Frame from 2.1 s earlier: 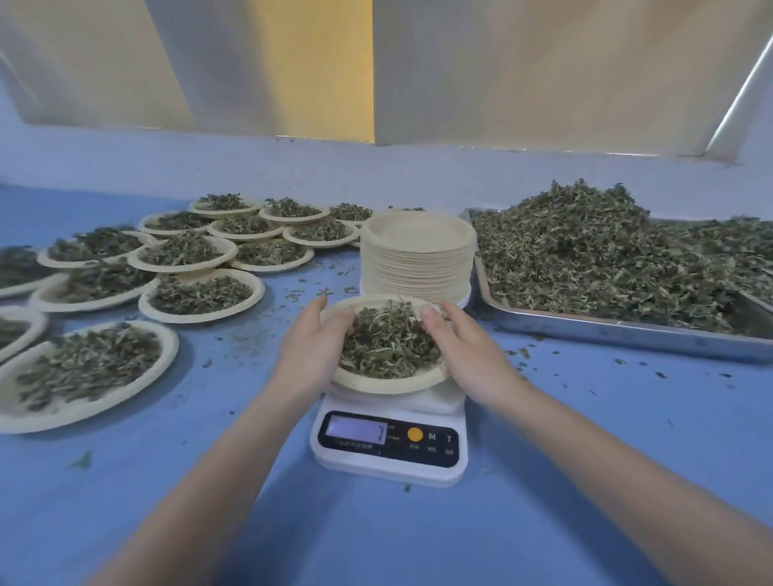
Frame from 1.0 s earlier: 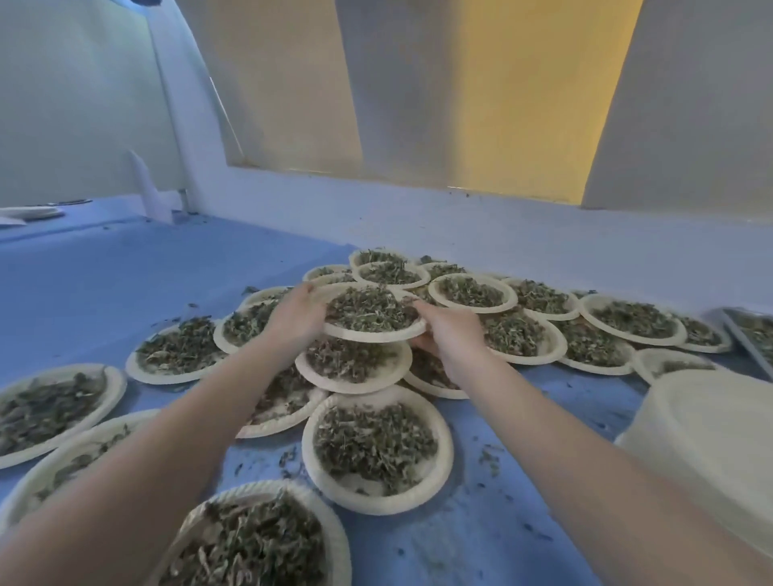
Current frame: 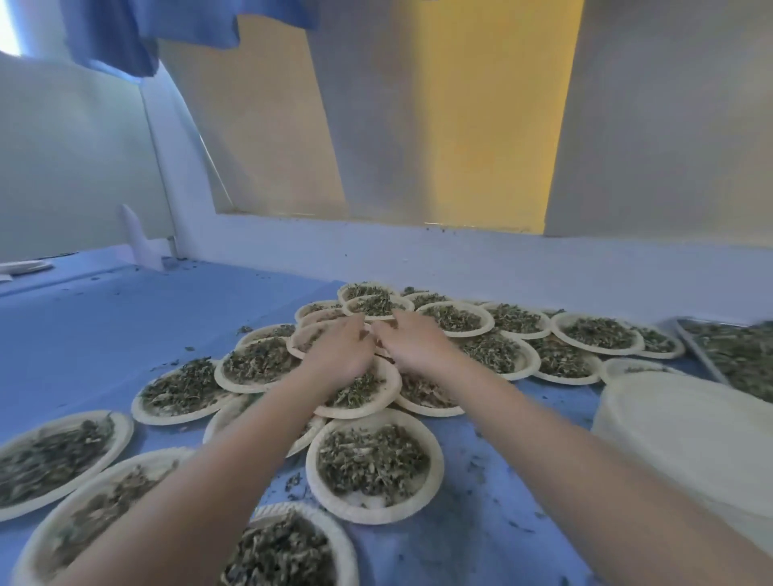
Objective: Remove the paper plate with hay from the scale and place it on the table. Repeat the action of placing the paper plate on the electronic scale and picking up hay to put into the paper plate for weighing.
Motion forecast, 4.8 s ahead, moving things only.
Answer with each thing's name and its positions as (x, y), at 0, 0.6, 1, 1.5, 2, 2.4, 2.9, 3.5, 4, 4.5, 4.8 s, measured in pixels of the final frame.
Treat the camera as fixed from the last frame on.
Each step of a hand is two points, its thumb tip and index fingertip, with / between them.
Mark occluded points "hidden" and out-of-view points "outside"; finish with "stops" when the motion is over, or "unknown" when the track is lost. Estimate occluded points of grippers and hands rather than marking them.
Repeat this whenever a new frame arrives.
beige paper plate: (694, 435) (687, 432) (687, 431) (741, 392) outside outside outside stops
left hand: (367, 331)/(364, 319) (633, 397)/(609, 358) (610, 409)/(612, 409) (639, 364)/(667, 368) outside outside/(593, 558) outside outside/(715, 573) outside outside outside
right hand: (374, 318)/(387, 319) (725, 389)/(712, 406) outside outside outside outside outside outside outside outside outside

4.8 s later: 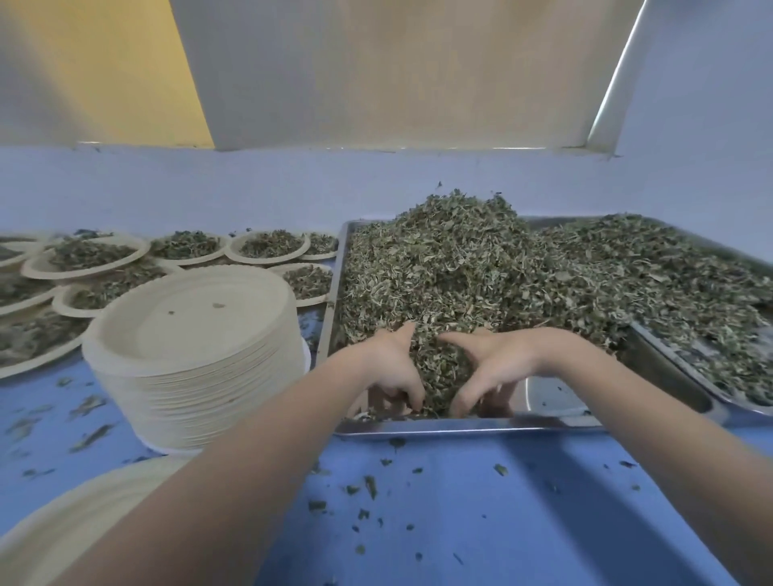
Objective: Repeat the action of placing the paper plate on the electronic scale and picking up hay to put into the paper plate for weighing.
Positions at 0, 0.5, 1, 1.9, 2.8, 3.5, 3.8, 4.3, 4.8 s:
handful of dried hay: (437, 369) (430, 333) (275, 324) (130, 581) stops
small bunch of dried hay: hidden hidden hidden hidden hidden (410, 355) (411, 367) (409, 368) (266, 373)
left hand: (415, 405)/(415, 322) (414, 346)/(418, 324) (221, 397)/(231, 380) (41, 549)/(103, 461) (235, 439)/(240, 431) (369, 370)/(375, 364) (372, 369)/(378, 351) (384, 391)/(394, 360) (248, 416)/(290, 403)
right hand: (454, 412)/(434, 334) (424, 354)/(421, 341) (236, 389)/(228, 367) (1, 579)/(22, 504) (219, 451)/(198, 437) (431, 339)/(403, 320) (425, 360)/(383, 341) (396, 383)/(395, 372) (254, 391)/(245, 358)

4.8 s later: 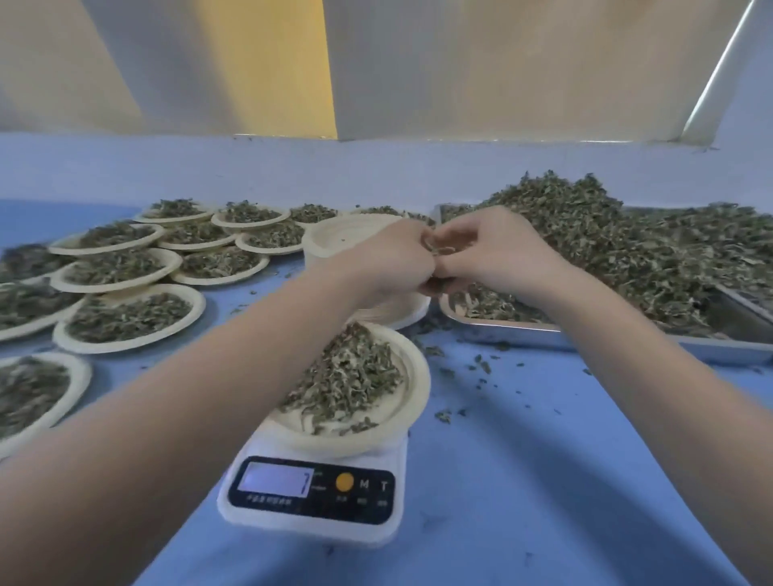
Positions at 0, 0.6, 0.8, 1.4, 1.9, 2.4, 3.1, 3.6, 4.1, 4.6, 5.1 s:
small bunch of dried hay: (435, 260) (328, 350) hidden hidden hidden hidden hidden hidden hidden hidden hidden
pinch of dried hay: hidden hidden hidden hidden hidden (473, 291) (456, 294) hidden hidden hidden hidden
pinch of dried hay: hidden hidden hidden hidden hidden hidden hidden (338, 364) (342, 297) (437, 237) hidden
left hand: (427, 281)/(455, 275) (300, 355)/(340, 298) (306, 349)/(342, 298) (349, 321)/(363, 288) (431, 277)/(445, 258) (449, 276)/(471, 258) (385, 284)/(410, 262) (317, 311)/(329, 294) (285, 284)/(310, 280) (399, 251)/(423, 247) (454, 279)/(469, 276)
right hand: (429, 268)/(422, 249) (319, 346)/(309, 300) (324, 340)/(312, 298) (345, 321)/(335, 287) (460, 290)/(454, 283) (450, 296)/(455, 285) (443, 296)/(428, 286) (313, 402)/(309, 320) (306, 288)/(314, 286) (405, 227)/(411, 225) (466, 278)/(479, 303)

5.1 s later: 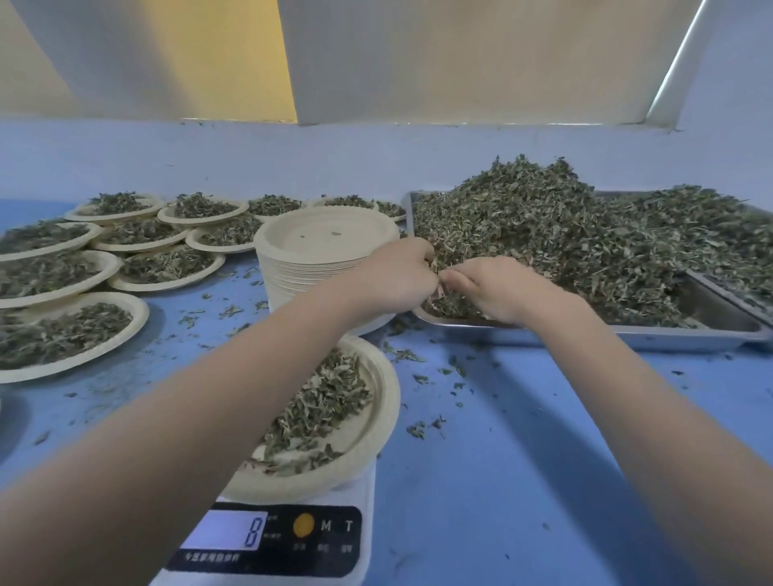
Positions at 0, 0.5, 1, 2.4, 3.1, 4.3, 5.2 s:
small clump of dried hay: hidden hidden (299, 386) (325, 284) (301, 344) hidden hidden
thin pale hay stem: hidden hidden hidden hidden (280, 376) outside outside
left hand: (426, 276)/(442, 273) (334, 295)/(358, 277) (259, 320)/(272, 305) (312, 237)/(319, 293) (288, 315)/(289, 355) (231, 335)/(252, 336) (228, 339)/(251, 339)
right hand: (439, 273)/(454, 299) (305, 320)/(316, 320) (264, 414)/(262, 386) (332, 266)/(318, 257) (297, 314)/(277, 303) (307, 357)/(305, 358) (427, 282)/(425, 294)

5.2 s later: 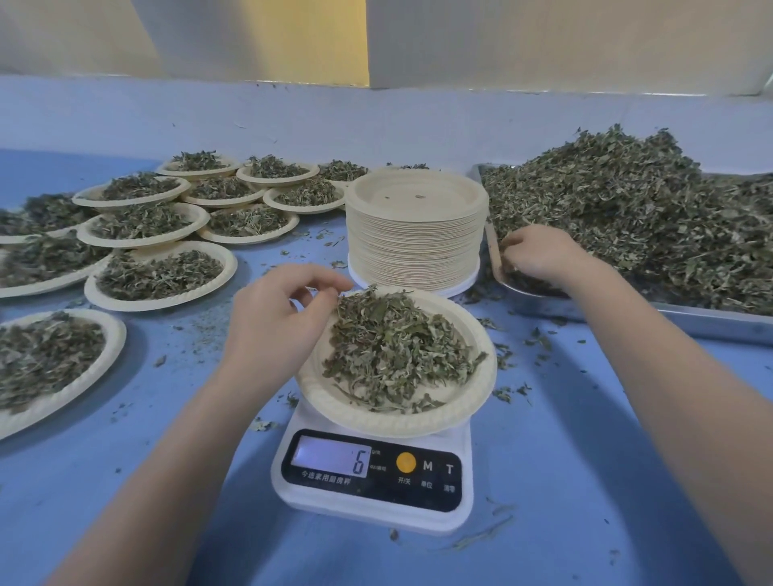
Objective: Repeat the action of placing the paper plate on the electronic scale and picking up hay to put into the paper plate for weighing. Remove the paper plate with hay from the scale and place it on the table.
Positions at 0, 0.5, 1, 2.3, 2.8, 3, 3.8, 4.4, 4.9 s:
beige paper plate: (397, 361) (397, 361) (397, 361) (397, 361) (399, 358) (399, 354) (247, 214) (215, 182) (226, 196)
pinch of dried hay: hidden (511, 256) (477, 216) hidden hidden hidden hidden hidden hidden
left hand: (331, 286)/(356, 287) (332, 281)/(358, 282) (323, 278)/(347, 278) (322, 282)/(346, 279) (340, 292)/(334, 292) (328, 293)/(331, 305) (156, 195)/(164, 197) (169, 203)/(171, 183) (197, 214)/(190, 197)
right hand: (509, 253)/(504, 265) (511, 254)/(507, 247) (481, 221)/(478, 200) (515, 264)/(534, 266) (502, 263)/(488, 248) (496, 393)/(458, 298) (336, 243)/(320, 206) (267, 187)/(274, 183) (274, 193)/(270, 188)

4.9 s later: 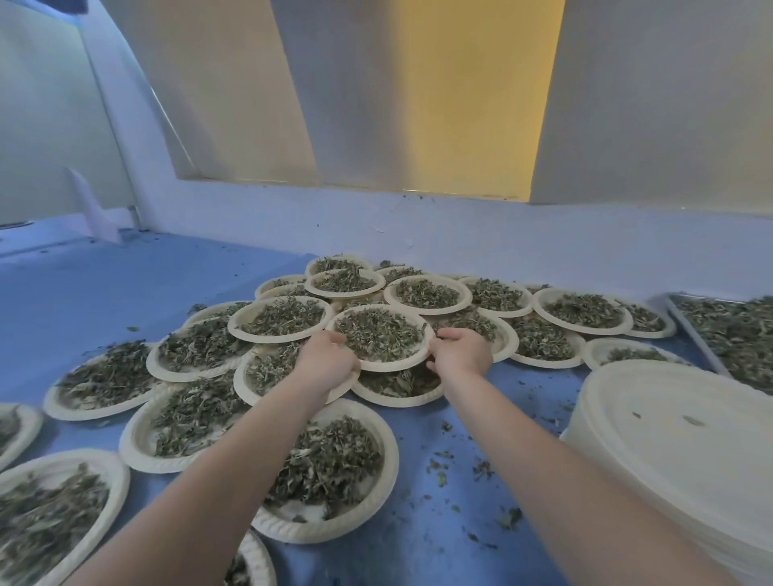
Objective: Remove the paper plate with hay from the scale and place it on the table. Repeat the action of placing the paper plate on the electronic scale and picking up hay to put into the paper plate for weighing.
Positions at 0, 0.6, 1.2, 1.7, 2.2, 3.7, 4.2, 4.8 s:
beige paper plate: (688, 435) (688, 435) (721, 442) outside outside outside stops
left hand: (353, 367)/(344, 339) (477, 374)/(500, 372) (600, 424)/(624, 428) (619, 402)/(672, 412) outside outside outside outside
right hand: (433, 338)/(430, 332) (486, 332)/(456, 327) outside outside outside outside unknown

